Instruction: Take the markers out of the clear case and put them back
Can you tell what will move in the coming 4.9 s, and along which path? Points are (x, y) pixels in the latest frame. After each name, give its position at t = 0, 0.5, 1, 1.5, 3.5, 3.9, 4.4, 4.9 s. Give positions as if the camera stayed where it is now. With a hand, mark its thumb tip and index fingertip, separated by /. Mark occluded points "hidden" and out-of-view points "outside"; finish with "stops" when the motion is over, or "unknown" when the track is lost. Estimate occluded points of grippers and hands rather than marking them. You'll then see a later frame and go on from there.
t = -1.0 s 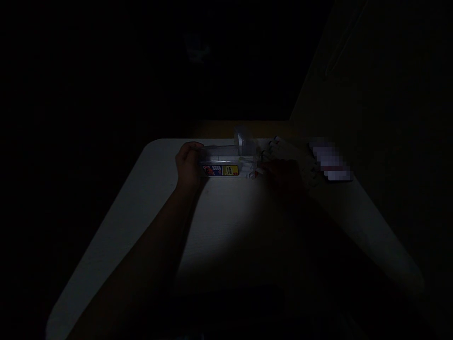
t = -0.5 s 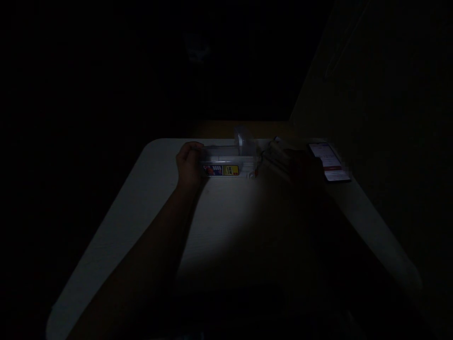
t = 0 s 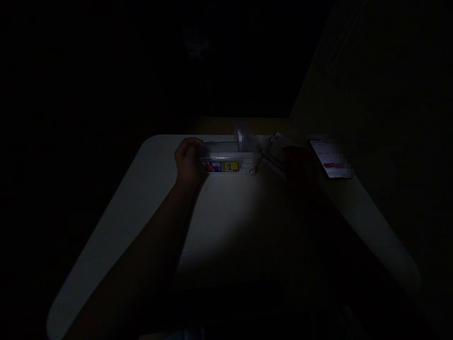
white marker: hidden hidden (243, 166) (245, 166) (285, 159) hidden hidden hidden
right hand: (285, 162)/(278, 152) (258, 173)/(253, 169) (260, 173)/(255, 169) (264, 175)/(254, 168) (276, 163)/(275, 150) (275, 168)/(269, 156) (259, 174)/(250, 165) (262, 171)/(257, 169)

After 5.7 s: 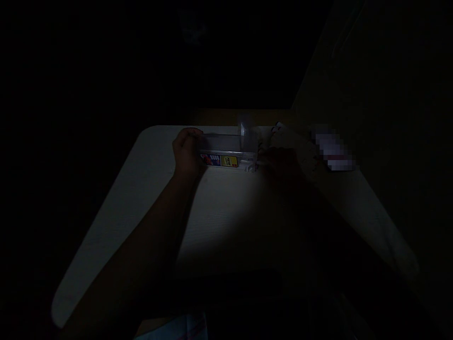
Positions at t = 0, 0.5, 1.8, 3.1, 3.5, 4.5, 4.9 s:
white marker: (244, 160) (275, 149) (283, 155) hidden hidden hidden hidden
right hand: (264, 167)/(256, 157) (285, 153)/(280, 144) (275, 156)/(269, 147) (291, 151)/(282, 143) unknown

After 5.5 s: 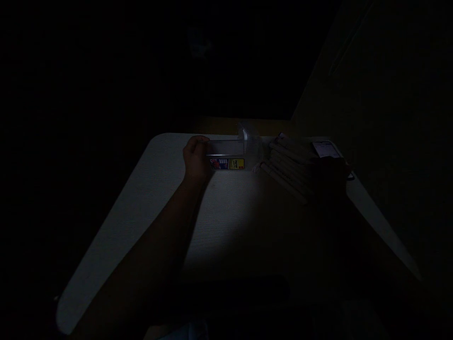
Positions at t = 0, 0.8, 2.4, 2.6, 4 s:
white marker with red end: hidden hidden (299, 149) (310, 155) hidden
right hand: (315, 165)/(312, 164) (255, 152)/(252, 149) (291, 152)/(285, 145) (325, 145)/(333, 124) unknown

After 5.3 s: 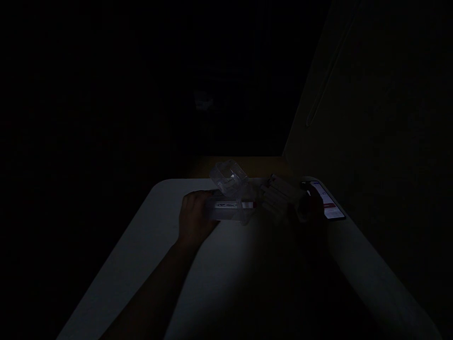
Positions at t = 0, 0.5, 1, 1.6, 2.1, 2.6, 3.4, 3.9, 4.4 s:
white marker with dark end: (292, 199) (303, 202) (286, 206) (262, 206) (247, 207) (237, 209) (232, 209) stops
white marker with blue end: hidden hidden hidden hidden hidden hidden hidden (285, 204) (297, 204)
right hand: (290, 203)/(299, 185) (315, 202)/(341, 189) (299, 207)/(320, 194) (288, 208)/(290, 197) (278, 210)/(275, 201) (267, 214)/(260, 205) (268, 212)/(271, 202) (271, 216)/(273, 209) (293, 204)/(295, 187)

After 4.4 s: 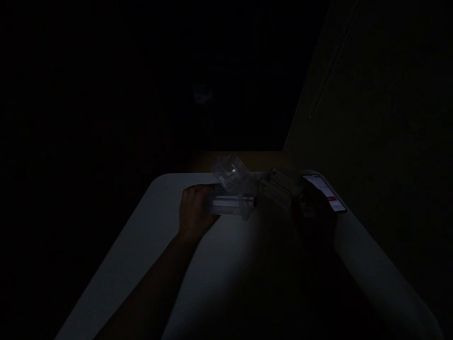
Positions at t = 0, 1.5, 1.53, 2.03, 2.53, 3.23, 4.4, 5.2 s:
white marker with blue end: (299, 196) (264, 202) (263, 202) (243, 204) (233, 205) (230, 205) stops
right hand: (295, 196)/(296, 180) (292, 204)/(293, 195) (290, 204)/(291, 196) (275, 208)/(268, 198) (261, 211)/(254, 203) (278, 201)/(278, 187) (279, 205)/(277, 202) (278, 203)/(280, 199)

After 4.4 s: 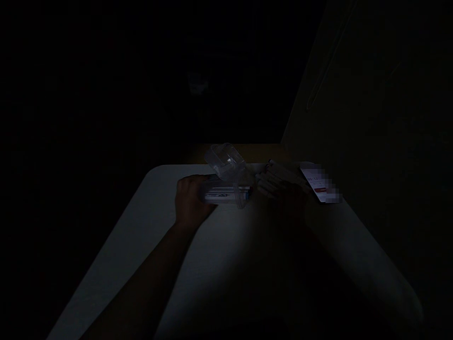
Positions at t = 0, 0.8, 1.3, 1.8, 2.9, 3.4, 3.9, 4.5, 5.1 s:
white marker with yellow end: hidden (280, 188) (280, 183) (297, 188) (283, 198) (246, 200) (231, 200) (224, 201) (224, 200)
right hand: (275, 196)/(273, 193) (275, 194)/(276, 191) (279, 189)/(278, 180) (293, 188)/(292, 179) (301, 199)/(319, 185) (273, 201)/(272, 191) (258, 206)/(249, 195) (275, 197)/(271, 185) unknown

